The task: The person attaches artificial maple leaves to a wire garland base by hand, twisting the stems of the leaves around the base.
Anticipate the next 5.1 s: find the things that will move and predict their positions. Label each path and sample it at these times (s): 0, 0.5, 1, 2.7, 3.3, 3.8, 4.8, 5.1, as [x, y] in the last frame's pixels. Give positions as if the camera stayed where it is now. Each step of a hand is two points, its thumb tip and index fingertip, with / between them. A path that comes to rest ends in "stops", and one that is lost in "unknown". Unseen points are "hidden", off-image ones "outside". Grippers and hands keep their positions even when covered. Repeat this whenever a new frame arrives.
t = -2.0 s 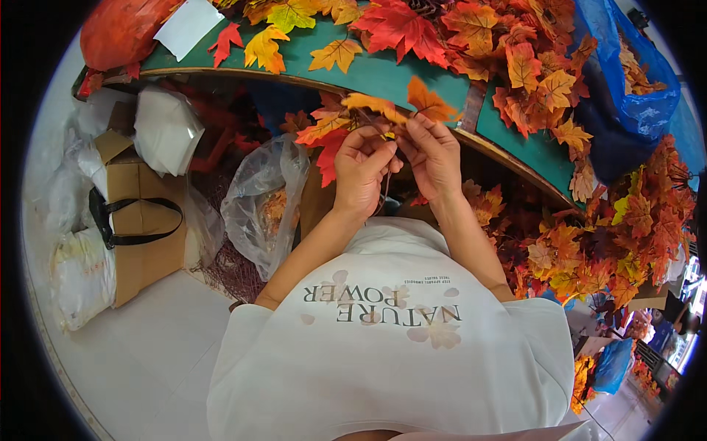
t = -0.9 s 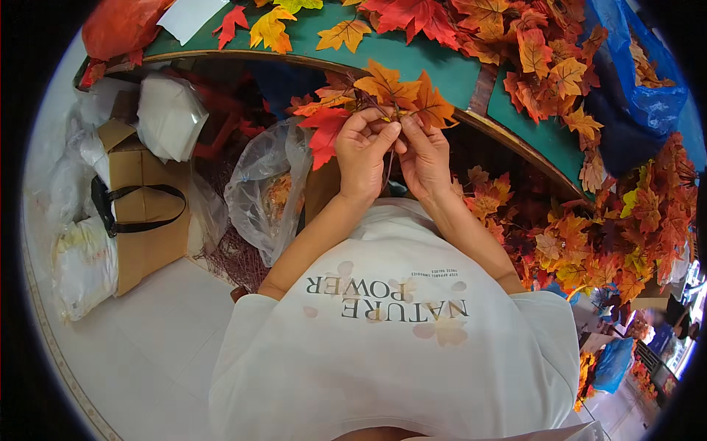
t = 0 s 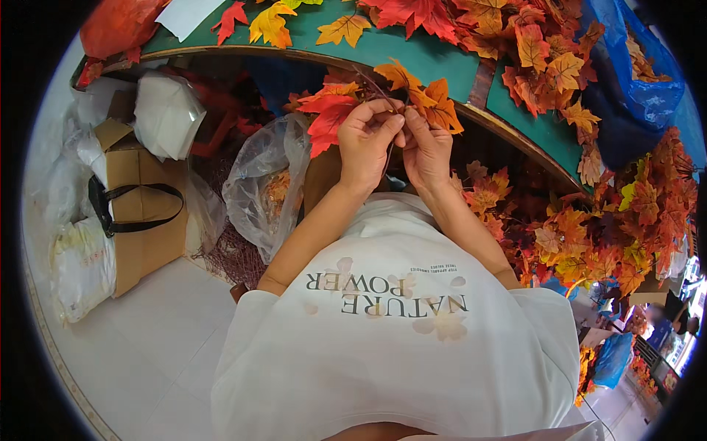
maple leaf garland on wire base: [340, 110] [341, 109] [337, 109] [363, 105] [343, 104] [341, 96] [343, 109] [340, 112]
left hand: [402, 118]/[400, 105] [402, 119]/[403, 96] [399, 118]/[396, 93] [379, 119]/[380, 109] [355, 107]/[353, 101] [343, 107]/[345, 97] [348, 134]/[347, 123] [349, 137]/[349, 128]
right hand: [410, 113]/[412, 103] [417, 111]/[419, 102] [414, 110]/[416, 98] [385, 142]/[388, 134] [422, 149]/[415, 135] [441, 157]/[437, 145] [597, 132]/[603, 126] [482, 36]/[482, 24]

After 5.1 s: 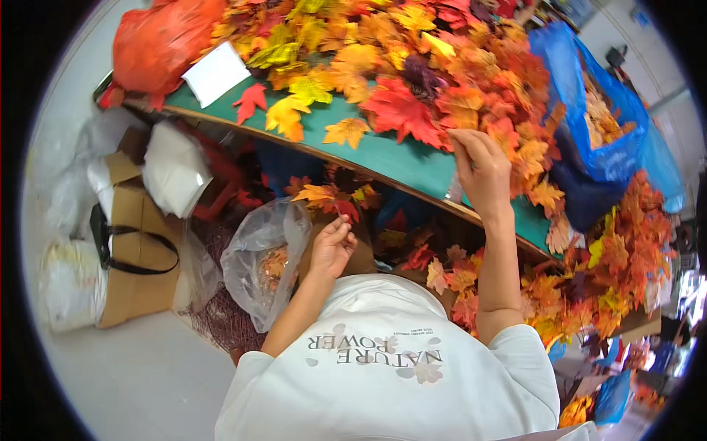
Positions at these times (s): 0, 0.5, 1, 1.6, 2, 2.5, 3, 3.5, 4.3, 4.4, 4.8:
maple leaf garland on wire base: [337, 202] [329, 197] [327, 194] [341, 189] [344, 191] [334, 195] [342, 196] [341, 190] [352, 195] [349, 195] [356, 194]
yellow-green maple leaf sprig: [312, 86] [307, 85] [391, 24] [394, 186] [392, 192] [374, 188] [344, 168] [342, 173] hidden hidden hidden
red-orange maple leaf sprig: hidden hidden hidden hidden hidden hidden hidden [459, 107] [459, 107] [462, 104] [473, 93]
left hand: [344, 225]/[345, 217] [349, 226]/[350, 217] [345, 217]/[349, 210] [374, 213]/[369, 196] [377, 216]/[371, 200] [360, 205]/[358, 194] [357, 214]/[362, 209] [345, 217]/[346, 213] [348, 227]/[351, 219] [346, 228]/[349, 220] [353, 225]/[356, 218]
right hand: [457, 142]/[457, 132] [323, 77]/[303, 69] [366, 28]/[368, 28] [388, 197]/[391, 191] [386, 204]/[388, 199] [375, 219]/[376, 206] [374, 229]/[372, 218] [403, 189]/[399, 173] [418, 111]/[407, 94] [458, 111]/[450, 95] [505, 104]/[499, 94]

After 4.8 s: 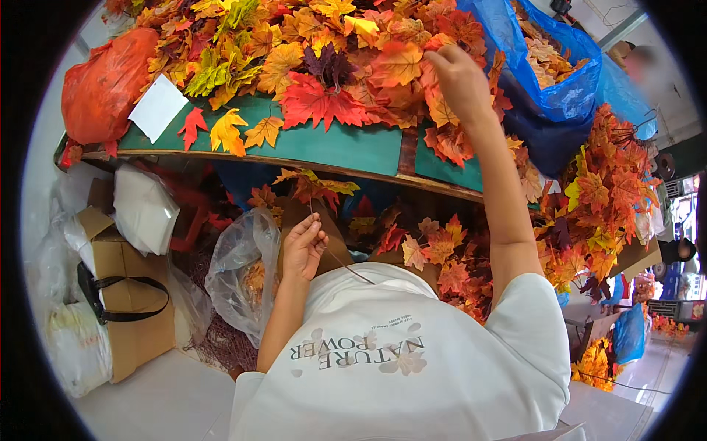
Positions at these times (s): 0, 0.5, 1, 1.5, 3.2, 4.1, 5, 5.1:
maple leaf garland on wire base: [312, 192] [315, 195] [299, 193] [292, 198] [323, 204] stops
red-orange maple leaf sprig: [407, 64] [450, 64] [353, 162] [335, 177] [298, 203] [308, 205] [303, 211] [307, 206]
yellow-orange maple leaf sprig: [502, 151] [502, 151] [502, 151] [502, 151] [502, 151] [497, 156] [580, 158] [582, 157]
left hand: [315, 223]/[317, 215] [319, 225]/[319, 218] [325, 210]/[321, 203] [328, 211]/[323, 205] [338, 225]/[339, 220] [342, 225]/[345, 224] stops
right hand: [440, 67]/[431, 58] [462, 29]/[462, 24] [351, 178]/[348, 177] [339, 201]/[338, 193] [363, 250]/[357, 230] [518, 163]/[520, 163] [564, 158]/[576, 154] [573, 158]/[583, 155]

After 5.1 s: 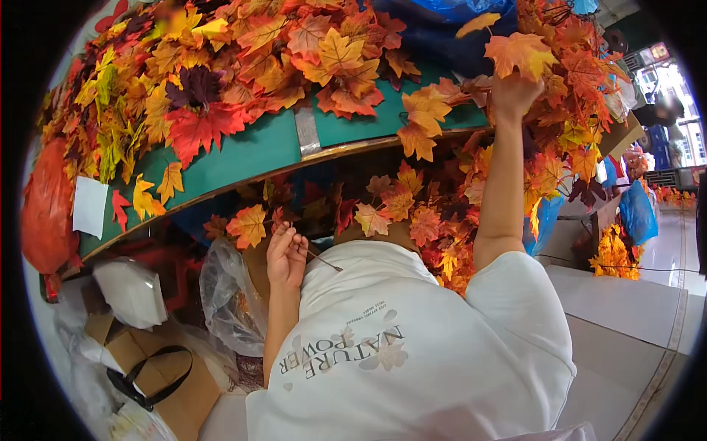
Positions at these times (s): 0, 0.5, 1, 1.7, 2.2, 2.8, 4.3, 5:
maple leaf garland on wire base: [260, 223] [240, 222] [234, 231] [235, 228] [235, 224] [245, 217] [268, 226] [271, 224]
red-orange maple leaf sprig: [247, 225] [230, 226] [222, 233] [223, 229] [225, 221] [222, 221] hidden hidden
yellow-orange maple leaf sprig: [508, 47] [296, 187] [279, 215] [286, 218] [291, 214] [285, 211] [281, 222] [278, 220]
pale brown maple leaf sprig: [462, 92] [462, 92] [462, 92] [462, 92] [462, 92] [462, 92] [412, 69] [427, 63]
left hand: [289, 230]/[286, 223] [286, 226]/[278, 218] [279, 229]/[270, 220] [283, 228]/[274, 219] [285, 227]/[279, 217] [267, 220]/[265, 213] [280, 241]/[280, 234] [286, 240]/[286, 230]
right hand: [498, 52]/[509, 45] [303, 186]/[301, 180] [283, 214]/[284, 204] [293, 216]/[291, 206] [298, 214]/[298, 205] [290, 226]/[284, 222] [432, 81]/[419, 60] [454, 68]/[447, 62]

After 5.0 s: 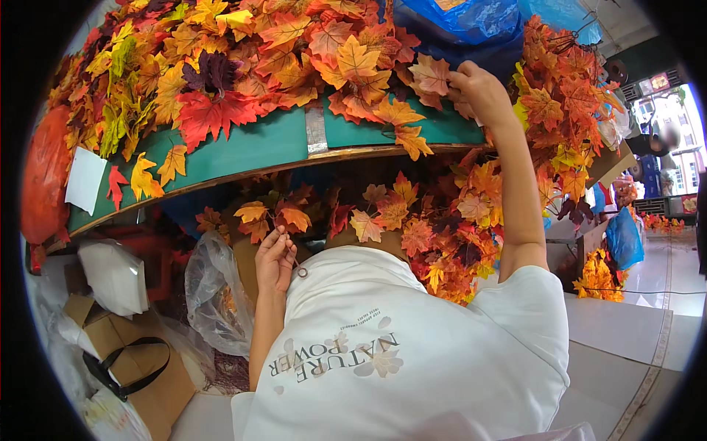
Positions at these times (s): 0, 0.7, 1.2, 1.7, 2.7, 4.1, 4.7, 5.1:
maple leaf garland on wire base: [268, 218] [252, 214] [249, 214] [250, 215] [232, 212] [503, 158] [482, 168] [398, 158]
yellow-orange maple leaf sprig: [276, 215] [279, 190] [274, 196] [275, 197] hidden hidden hidden hidden
pale brown maple leaf sprig: [440, 79] [267, 210] [263, 211] [263, 210] [238, 187] hidden hidden hidden
left hand: [282, 236]/[282, 227] [274, 224]/[270, 213] [271, 222]/[266, 212] [273, 220]/[267, 211] [255, 214]/[255, 203] [374, 216]/[354, 198] [359, 208]/[346, 210] [322, 183]/[325, 190]
right hand: [464, 87]/[458, 81] [281, 198]/[284, 187] [278, 205]/[278, 199] [279, 207]/[279, 201] [277, 230]/[271, 221] [600, 52]/[595, 56] [583, 65]/[585, 68] [364, 240]/[353, 185]

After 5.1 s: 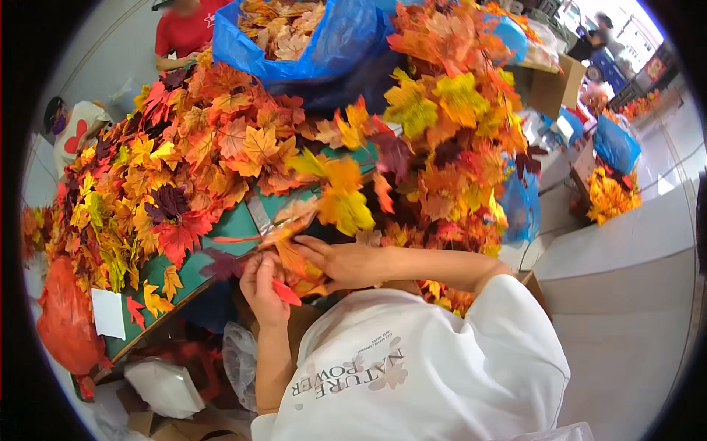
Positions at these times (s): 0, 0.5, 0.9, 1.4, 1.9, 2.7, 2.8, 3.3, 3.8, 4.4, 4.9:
maple leaf garland on wire base: [326, 209] [408, 231] [554, 226] hidden hidden hidden hidden hidden hidden hidden hidden
clear plastic bag of leaves: [240, 364] [240, 364] [240, 364] [240, 364] [240, 364] [270, 374] [273, 379] [293, 383] [291, 384] [291, 383] [261, 431]
bunch of brown wire garland bases: hidden hidden hidden hidden hidden [284, 421] [284, 421] [284, 421] [289, 408] [288, 425] outside
left hand: [273, 258]/[279, 262] [283, 307]/[342, 245] [269, 325]/[273, 309] [244, 388]/[247, 384] [240, 379]/[231, 394] [293, 380]/[279, 370] [294, 380]/[289, 371] [271, 392]/[270, 388] [288, 397]/[275, 396] outside/[270, 439] outside
right hand: [332, 287]/[303, 248] [483, 204]/[467, 179] [493, 86]/[489, 78] [326, 97]/[334, 82] [368, 239]/[359, 221] [277, 346]/[240, 359] [278, 356]/[245, 370] [290, 361]/[289, 364] [288, 364]/[287, 366] [285, 362]/[283, 366] [266, 436]/[227, 439]

